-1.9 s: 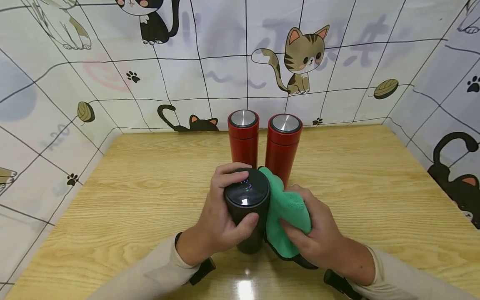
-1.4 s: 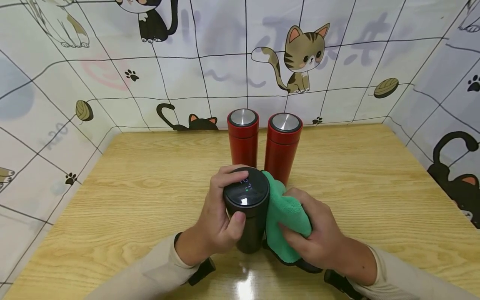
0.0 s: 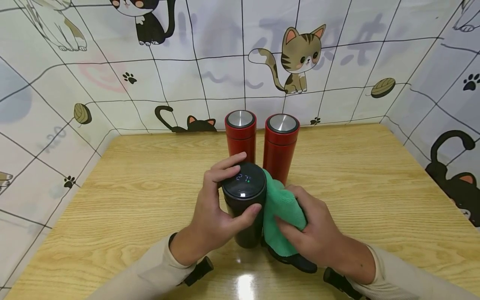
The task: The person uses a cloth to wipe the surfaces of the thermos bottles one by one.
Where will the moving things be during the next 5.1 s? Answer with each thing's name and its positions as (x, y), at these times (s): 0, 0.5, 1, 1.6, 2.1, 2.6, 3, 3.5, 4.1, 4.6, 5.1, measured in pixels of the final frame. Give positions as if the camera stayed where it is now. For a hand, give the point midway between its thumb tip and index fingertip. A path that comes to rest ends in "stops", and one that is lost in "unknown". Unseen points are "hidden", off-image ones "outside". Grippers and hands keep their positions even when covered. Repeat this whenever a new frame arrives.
green and dark gray cloth: (283, 217) (282, 213) (285, 207) (284, 211) (282, 212) (281, 213) (281, 212) stops

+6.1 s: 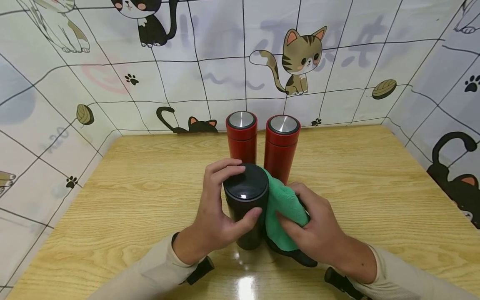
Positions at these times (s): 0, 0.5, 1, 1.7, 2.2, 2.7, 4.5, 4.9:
black thermos bottle: (247, 207) (248, 205) (249, 207) (235, 201) (217, 197) (209, 194) hidden (209, 192)
green and dark gray cloth: (286, 215) (285, 214) (286, 213) (277, 211) (275, 220) (267, 237) (270, 233) (270, 233)
left hand: (253, 187) (262, 184) (254, 190) (238, 185) (221, 185) (212, 188) unknown
right hand: (282, 203) (282, 203) (282, 199) (277, 197) (276, 184) (271, 204) (273, 198) (272, 197)

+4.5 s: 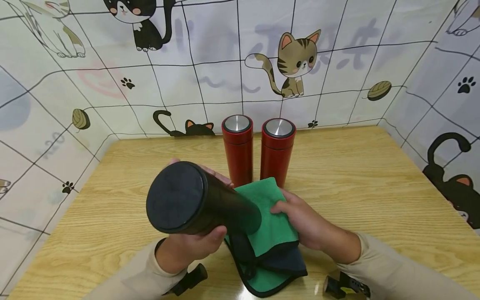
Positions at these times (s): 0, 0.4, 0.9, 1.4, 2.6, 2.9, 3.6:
black thermos bottle: hidden (203, 197) (209, 207) (202, 222) (202, 199) (189, 164) (196, 153)
green and dark gray cloth: (267, 236) (266, 236) (268, 222) (269, 213) (263, 225) (253, 238) (257, 242)
right hand: (269, 201) (269, 200) (272, 192) (268, 199) (269, 200) (259, 213) (268, 217)

